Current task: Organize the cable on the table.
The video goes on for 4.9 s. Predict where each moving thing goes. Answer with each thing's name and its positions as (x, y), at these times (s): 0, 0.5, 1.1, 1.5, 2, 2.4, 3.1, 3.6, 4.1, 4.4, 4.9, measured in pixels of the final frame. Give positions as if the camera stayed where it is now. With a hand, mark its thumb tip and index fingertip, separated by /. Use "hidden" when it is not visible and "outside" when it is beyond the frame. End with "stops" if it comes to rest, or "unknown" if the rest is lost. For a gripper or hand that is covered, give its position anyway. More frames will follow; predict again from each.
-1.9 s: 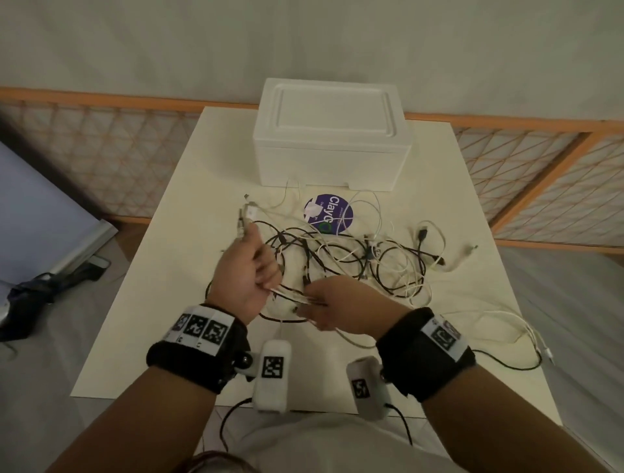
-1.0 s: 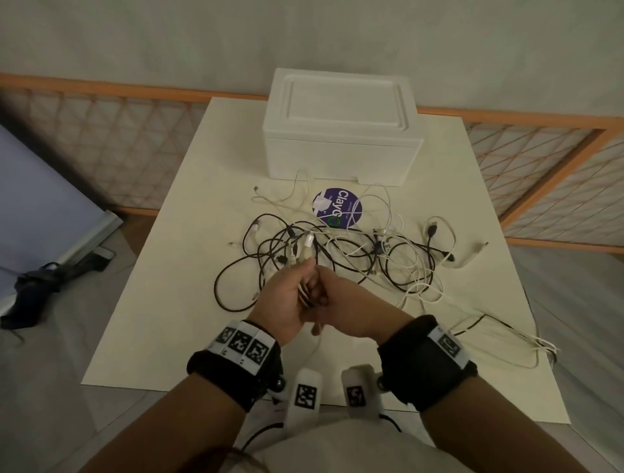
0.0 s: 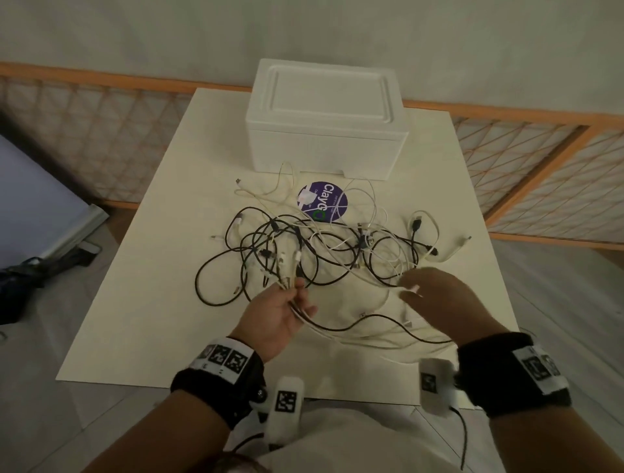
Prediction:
bundle of mostly white cables: (307, 321) (346, 314) (347, 332) (349, 336) (343, 296) (321, 296) (310, 300) (296, 305) (285, 319) (257, 334) (302, 301)
left hand: (295, 291)/(304, 285) (340, 286)/(352, 275) (326, 285)/(330, 295) (322, 277)/(335, 301) (312, 248)/(321, 251) (293, 243)/(300, 239) (288, 241)/(298, 237) (265, 245)/(278, 242) (269, 250)/(279, 264) (240, 283)/(224, 294) (287, 246)/(295, 277)
right hand: (399, 291)/(395, 284) (323, 265)/(328, 264) (351, 260)/(343, 250) (369, 280)/(367, 279) (365, 288)/(367, 287) (403, 262)/(387, 237) (335, 282)/(337, 285) (325, 249)/(326, 254) (303, 291)/(300, 286) (402, 275)/(401, 276) (307, 315)/(302, 273)

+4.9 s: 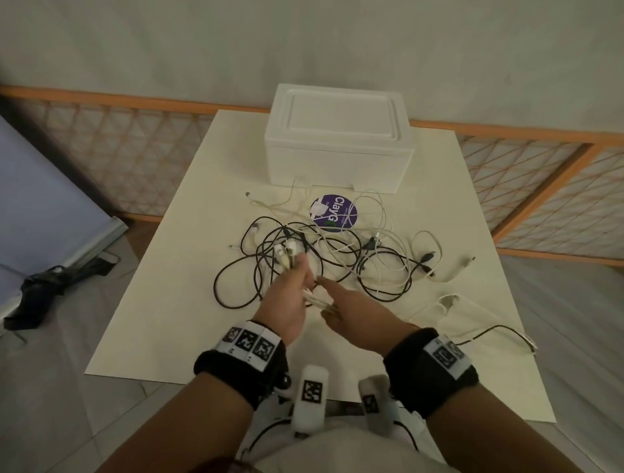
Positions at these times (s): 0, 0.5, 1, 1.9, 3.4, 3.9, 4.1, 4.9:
bundle of mostly white cables: (316, 301) (293, 341) (330, 347) (336, 303) (340, 291) (344, 290) (343, 288) (349, 292)
short black USB cable: (385, 273) (385, 273) (385, 273) (385, 273) (385, 273) (385, 273) (385, 273) (352, 252)
left hand: (302, 250)/(310, 278) (267, 281)/(267, 294) (328, 285)/(338, 293) (316, 257)/(322, 258) (327, 244)/(332, 244) (329, 239)/(328, 239) (327, 235)/(320, 240) (342, 238)/(333, 238)
right hand: (320, 315)/(315, 276) (381, 316)/(358, 299) (340, 291)/(339, 293) (390, 247)/(381, 235) (404, 278)/(398, 283) (391, 275)/(382, 277) (421, 275)/(411, 274) (359, 266)/(352, 254)

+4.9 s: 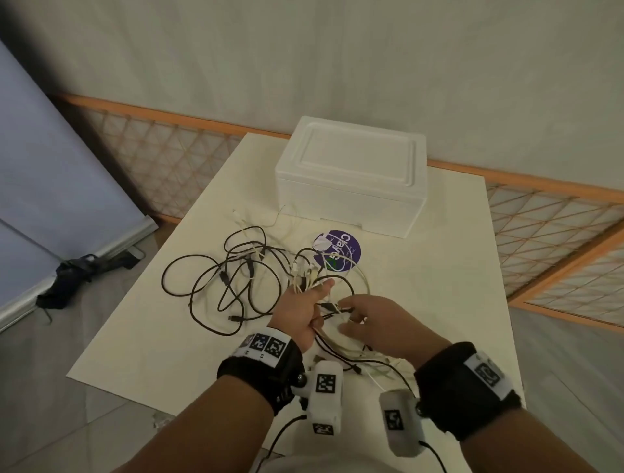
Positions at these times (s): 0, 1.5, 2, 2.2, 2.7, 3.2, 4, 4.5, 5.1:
bundle of mostly white cables: (328, 344) (248, 334) (266, 352) (246, 360) (282, 403) (272, 421) (275, 368) (251, 320) (244, 318)
short black USB cable: (336, 302) (298, 370) stops
flat white cable: (400, 338) (400, 338) (400, 338) (400, 338) (400, 338) (400, 338) (342, 302) (288, 288) (369, 286)
left hand: (329, 285)/(323, 282) (206, 272)/(208, 289) (251, 291)/(243, 329) (195, 285)/(194, 319) (249, 335)/(255, 375) (234, 361)/(232, 389) (275, 310)/(286, 314) (215, 266)/(217, 278) (189, 263)/(194, 284)
right hand: (339, 320)/(336, 304) (358, 329)/(360, 336) (254, 369)/(273, 357) (307, 377)/(331, 391) (311, 401)/(318, 353) (354, 381)/(345, 375) (279, 311)/(277, 312) (332, 288)/(339, 295) (402, 277)/(411, 298)

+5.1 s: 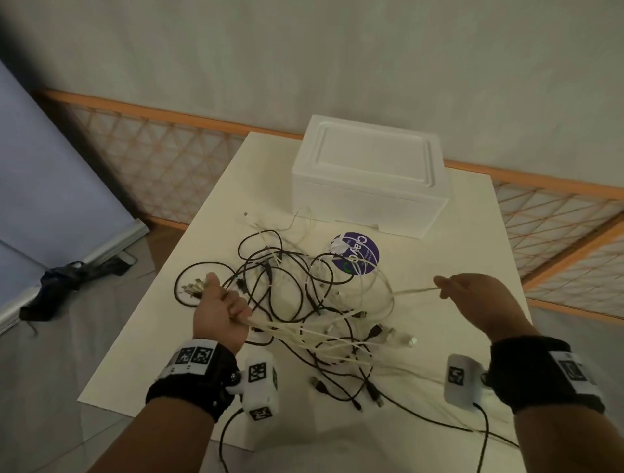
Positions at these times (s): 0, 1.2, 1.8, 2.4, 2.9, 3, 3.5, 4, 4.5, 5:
bundle of mostly white cables: (273, 330) (300, 337) (307, 343) (281, 354) (279, 355) (268, 356) (321, 361) (314, 401) (330, 410) (305, 415)
flat white cable: (405, 292) (310, 324) (312, 332) (313, 331) (322, 358) (322, 363) (326, 358) (369, 395) hidden hidden
left hand: (211, 273)/(220, 295) (298, 299)/(316, 298) (306, 297)/(324, 292) (262, 298)/(278, 309) (233, 305)/(242, 319) (218, 309)/(224, 321) (303, 320)/(326, 325) (269, 356)/(283, 367) (291, 351)/(302, 368) (264, 355)/(266, 378)
right hand: (436, 281)/(444, 302) (313, 333)/(320, 348) (305, 306)/(308, 330) (339, 336)/(356, 358) (365, 353)/(370, 365) (395, 360)/(398, 379) (324, 374)/(329, 391) (428, 395)/(452, 420) (400, 402)/(395, 345) (387, 417)/(394, 398)

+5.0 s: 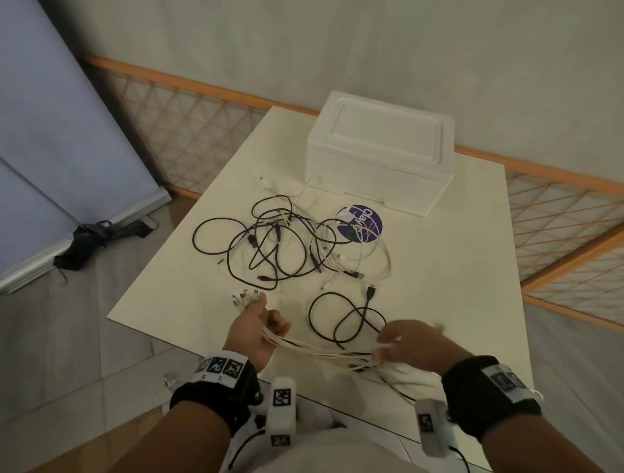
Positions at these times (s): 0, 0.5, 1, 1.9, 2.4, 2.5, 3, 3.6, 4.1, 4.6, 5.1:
bundle of mostly white cables: (297, 346) (285, 327) (305, 301) (302, 305) (303, 308) (305, 309) (308, 300) (310, 294) (298, 283) (288, 303) (293, 300)
short black USB cable: (344, 317) (339, 315) (325, 284) (317, 275) (319, 277) (320, 279) (321, 298) (325, 299) (329, 274) (344, 291) (319, 291)
left hand: (266, 295)/(266, 311) (278, 286)/(287, 301) (297, 254)/(309, 252) (307, 264)/(311, 259) (315, 261)/(321, 260) (317, 261)/(324, 261) (312, 245)/(318, 256) (318, 243)/(329, 249) (284, 230)/(282, 251) (280, 237)/(270, 255) (322, 264)/(321, 279)
right hand: (370, 356)/(379, 345) (369, 305)/(372, 308) (337, 301)/(334, 298) (317, 244)/(313, 241) (319, 244)/(318, 236) (318, 247)/(317, 239) (304, 265)/(310, 252) (309, 261)/(314, 259) (347, 270)/(355, 283) (385, 284)/(393, 296) (329, 266)/(331, 272)

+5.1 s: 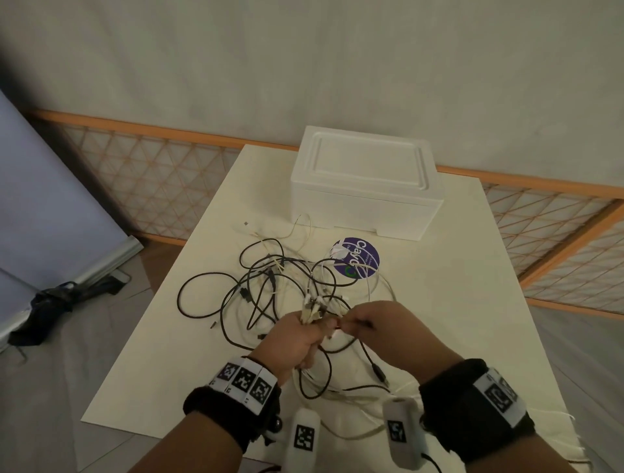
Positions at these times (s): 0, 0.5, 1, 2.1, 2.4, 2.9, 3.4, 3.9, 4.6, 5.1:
bundle of mostly white cables: (306, 366) (308, 382) (313, 348) (258, 393) (252, 388) (273, 370) (283, 354) (288, 368) (303, 343) (323, 339)
tangle of black and white cables: (265, 285) (265, 285) (265, 285) (265, 285) (265, 285) (272, 285) (283, 289) (283, 289) (278, 277) (280, 276)
short black USB cable: (333, 349) (331, 359) (319, 354) (296, 394) (268, 388) (300, 375) (311, 359) (316, 372) hidden hidden
left hand: (332, 319)/(333, 335) (336, 325)/(337, 333) (301, 292)/(315, 333) (222, 344)/(222, 363) (226, 340)/(235, 336) (254, 316)/(263, 319) (262, 297)/(275, 293) (283, 319)/(286, 313) (303, 289)/(312, 294) (320, 283)/(327, 285)
right hand: (342, 322)/(344, 327) (360, 333)/(363, 339) (301, 378)/(301, 324) (324, 363)/(326, 362) (269, 381)/(260, 375) (323, 295)/(319, 299) (335, 327)/(344, 339) (337, 329)/(343, 303) (343, 343)/(346, 346) (341, 322)/(328, 291)

